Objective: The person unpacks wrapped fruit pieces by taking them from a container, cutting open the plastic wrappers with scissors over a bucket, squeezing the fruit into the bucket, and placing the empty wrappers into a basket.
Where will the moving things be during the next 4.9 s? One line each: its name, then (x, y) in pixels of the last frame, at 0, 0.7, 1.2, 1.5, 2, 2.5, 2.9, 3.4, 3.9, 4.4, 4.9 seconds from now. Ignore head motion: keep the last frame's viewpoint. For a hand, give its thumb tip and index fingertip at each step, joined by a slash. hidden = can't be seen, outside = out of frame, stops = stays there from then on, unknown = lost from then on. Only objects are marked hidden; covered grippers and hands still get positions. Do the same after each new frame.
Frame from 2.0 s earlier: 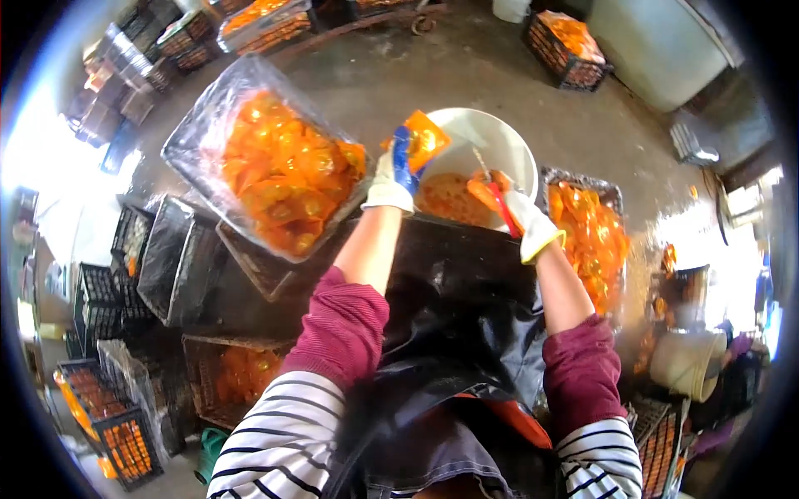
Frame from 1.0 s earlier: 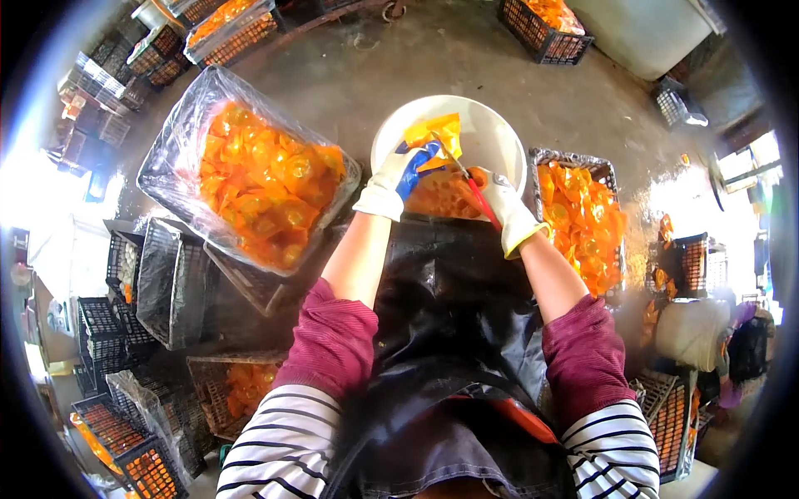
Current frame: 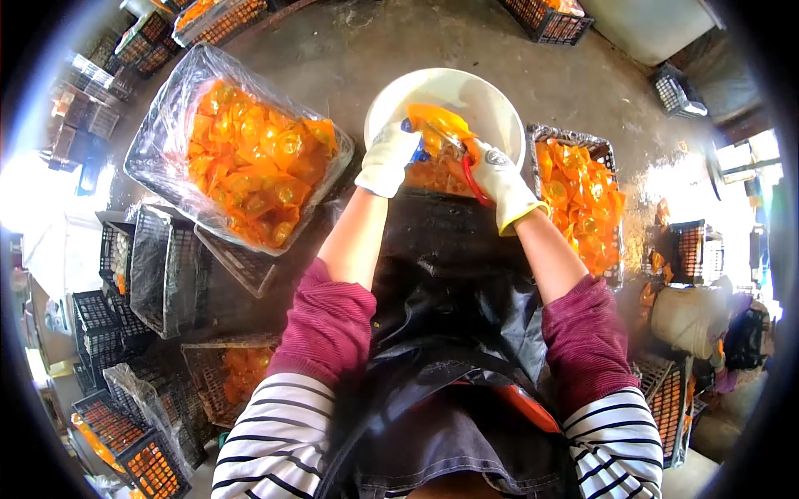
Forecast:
red-handled scissors: (466, 160) (464, 152) (499, 150) (539, 158) (519, 147) (512, 152) (492, 170) (456, 158) (463, 153) stops
orange plastic fruit packet: (439, 126) (446, 111) (491, 85) hidden hidden hidden hidden hidden hidden hidden hidden
orange plastic fruit packet: hidden hidden hidden hidden hidden (277, 158) (384, 90) (432, 106) (439, 104) (443, 113) (438, 114)
left hand: (411, 127)/(414, 115) (430, 110)/(431, 115) (387, 108)/(395, 100) (309, 163)/(288, 160) (299, 187)/(276, 175) (278, 159)/(265, 151) (382, 88)/(387, 85) (403, 87)/(421, 83) (435, 109)/(431, 94) (439, 123)/(431, 108) (427, 110)/(425, 104)
right hand: (461, 154)/(459, 146) (468, 147)/(451, 146) (488, 126)/(478, 122) (565, 136)/(534, 127) (531, 122)/(506, 123) (514, 125)/(494, 127) (484, 136)/(471, 132) (442, 162)/(442, 148) (451, 154)/(450, 145) (454, 151)/(451, 147) (458, 151)/(448, 149)

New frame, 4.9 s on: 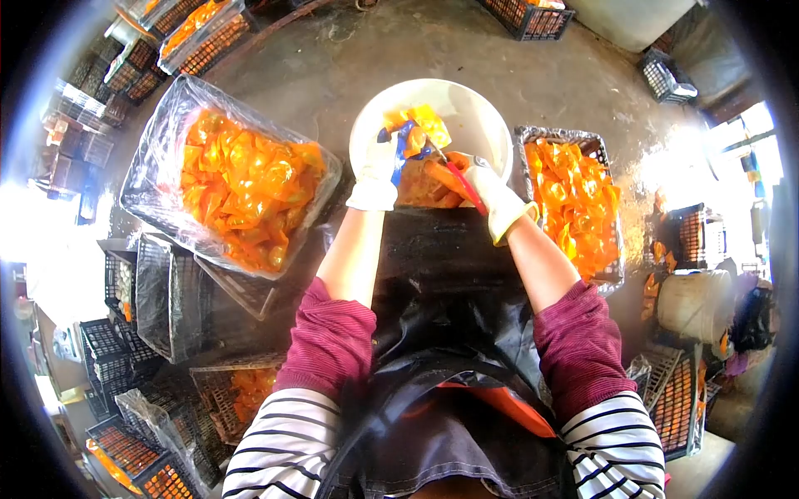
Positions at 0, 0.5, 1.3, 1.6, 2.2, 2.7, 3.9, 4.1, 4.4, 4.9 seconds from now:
red-handled scissors: (452, 168) (453, 167) (522, 159) (505, 154) (504, 163) (496, 155) (446, 171) (456, 163) (450, 169) (447, 167)
orange plastic fruit packet: hidden hidden hidden hidden (281, 167) (272, 182) (402, 133) (411, 115) (418, 126) (414, 128)
left hand: (408, 126)/(406, 119) (432, 140)/(424, 119) (257, 157)/(226, 140) (283, 166)/(258, 157) (293, 177)/(285, 176) (257, 183)/(266, 175) (379, 105)/(402, 102) (395, 125)/(404, 120) (406, 140)/(411, 138) (397, 142)/(395, 139)
right hand: (442, 164)/(433, 163) (445, 156)/(433, 160) (553, 136)/(519, 125) (532, 127)/(500, 122) (525, 132)/(498, 129) (499, 126)/(476, 130) (439, 174)/(433, 166) (445, 161)/(437, 159) (442, 169)/(443, 168) (445, 165)/(437, 165)

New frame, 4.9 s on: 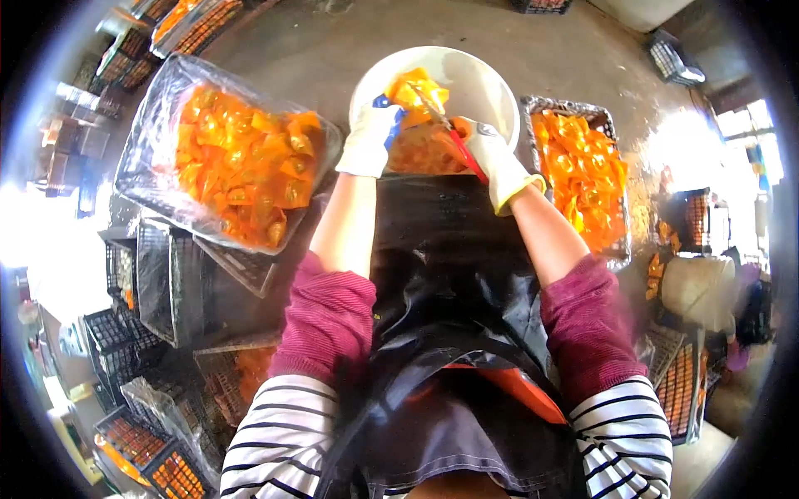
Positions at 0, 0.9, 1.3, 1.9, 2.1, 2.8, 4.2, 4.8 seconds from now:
red-handled scissors: (452, 135) (459, 127) (451, 133) (514, 125) (536, 134) (513, 127) (443, 137) (451, 131)
orange plastic fruit packet: (417, 95) (430, 85) (424, 97) (554, 76) hidden hidden hidden hidden
orange plastic fruit packet: hidden hidden hidden hidden (296, 161) (265, 156) (399, 92) (417, 93)
left hand: (399, 109)/(397, 106) (401, 81)/(405, 73) (412, 93)/(407, 94) (337, 108)/(326, 90) (301, 177)/(304, 151) (255, 153)/(262, 139) (373, 73)/(395, 67) (393, 102)/(395, 97)
right hand: (450, 133)/(441, 132) (452, 127)/(440, 124) (441, 139)/(444, 138) (537, 99)/(511, 97) (567, 109)/(533, 100) (525, 93)/(495, 97) (435, 144)/(437, 138) (448, 136)/(448, 133)

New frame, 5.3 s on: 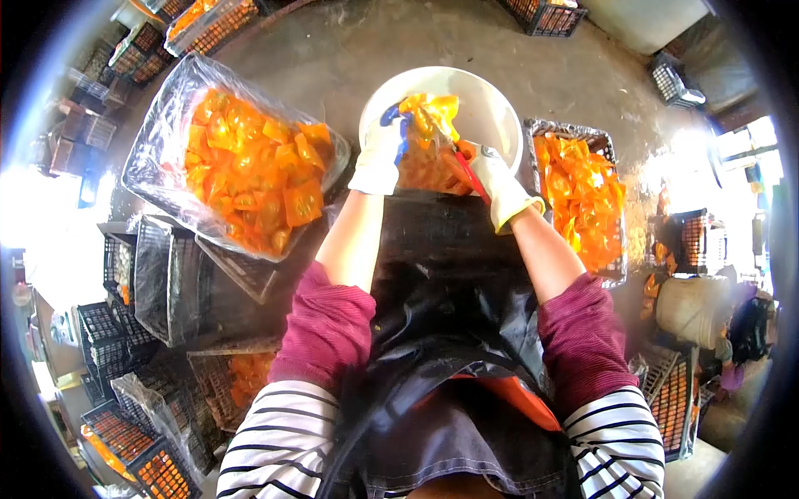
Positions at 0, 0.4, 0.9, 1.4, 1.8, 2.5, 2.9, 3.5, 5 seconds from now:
red-handled scissors: (457, 152) (452, 156) (454, 154) (513, 146) (531, 155) (504, 149) (536, 158) (521, 147) (459, 157)
orange plastic fruit packet: (431, 116) (425, 119) (431, 118) (510, 76) hidden hidden hidden hidden hidden
orange plastic wrapper: hidden hidden hidden hidden (313, 183) (426, 72) hidden hidden hidden
orange plastic fruit packet: hidden hidden hidden hidden hidden hidden hidden (285, 207) (416, 119)
left hand: (404, 114)/(404, 107) (419, 110)/(419, 112) (417, 111)/(415, 105) (308, 123)/(313, 112) (320, 196)/(313, 181) (447, 104)/(446, 98) (397, 124)/(378, 101) (301, 214)/(281, 201) (399, 92)/(412, 88)
right hand: (453, 156)/(445, 155) (443, 160)/(437, 162) (452, 151)/(442, 149) (503, 119)/(494, 115) (559, 129)/(529, 123) (499, 128)/(481, 130) (546, 127)/(528, 121) (523, 119)/(504, 120) (452, 159)/(448, 155)

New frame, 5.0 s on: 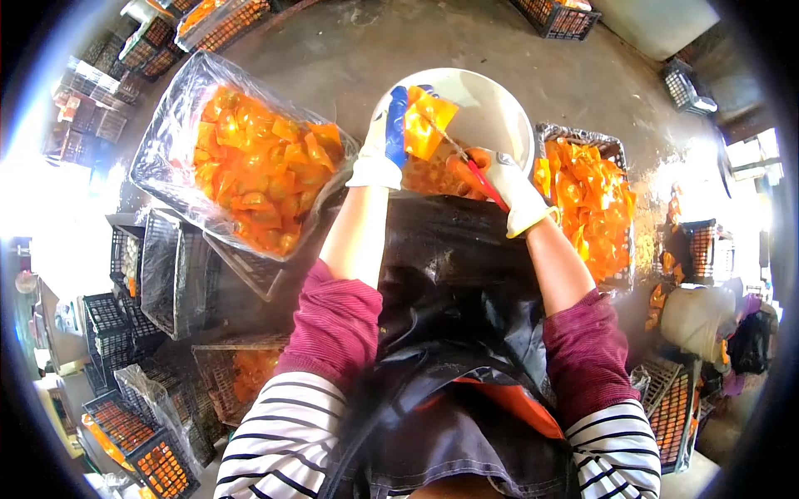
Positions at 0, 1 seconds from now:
orange plastic fruit packet: (427, 122) (448, 122)
left hand: (410, 95)/(423, 91) (433, 133)/(436, 126)

